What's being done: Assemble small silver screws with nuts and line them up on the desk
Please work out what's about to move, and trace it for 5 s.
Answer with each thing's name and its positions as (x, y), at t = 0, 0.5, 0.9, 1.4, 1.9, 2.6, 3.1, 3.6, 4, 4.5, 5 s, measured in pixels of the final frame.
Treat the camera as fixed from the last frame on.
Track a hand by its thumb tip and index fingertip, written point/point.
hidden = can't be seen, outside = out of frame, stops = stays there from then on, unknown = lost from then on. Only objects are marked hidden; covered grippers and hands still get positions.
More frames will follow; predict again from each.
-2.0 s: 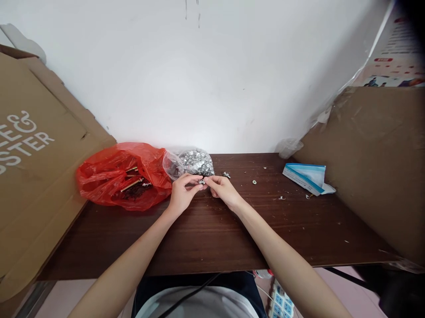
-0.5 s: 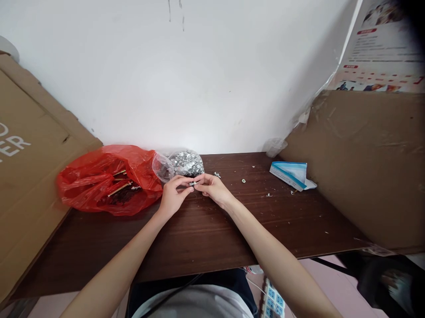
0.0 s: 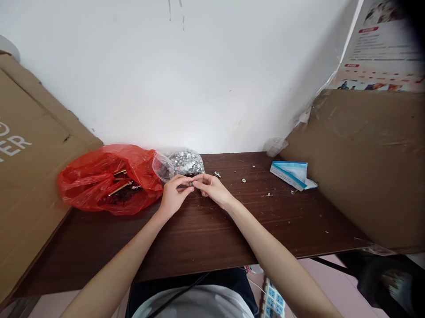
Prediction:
right hand: (193, 184)/(193, 182) (193, 182)/(194, 184) (192, 181)/(194, 185) (195, 174)/(196, 182) (194, 178)/(196, 184) (192, 181)/(195, 183) (193, 179)/(194, 185) (192, 184)/(195, 181) (193, 182)/(194, 182) stops

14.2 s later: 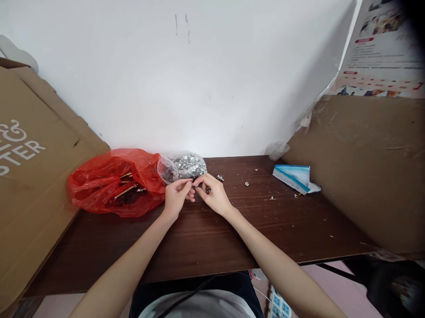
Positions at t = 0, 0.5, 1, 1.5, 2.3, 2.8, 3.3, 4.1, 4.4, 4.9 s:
small silver screw with nuts: (194, 185) (195, 185) (194, 184) (194, 183) (193, 184) (195, 185) (234, 171) (233, 176) stops
left hand: (194, 182)/(193, 180) (196, 184)/(195, 181) (195, 181)/(194, 180) (195, 182)/(194, 181) (194, 181)/(194, 182) (198, 183)/(200, 187) (201, 189)/(203, 188) (200, 190)/(203, 191) stops
right hand: (198, 187)/(194, 187) (195, 183)/(196, 191) (197, 187)/(194, 185) (195, 186)/(196, 185) (201, 182)/(202, 179) (198, 183)/(196, 184) (237, 168)/(236, 170) (241, 173)/(237, 171) (243, 176)/(238, 173) (242, 172)/(239, 173)

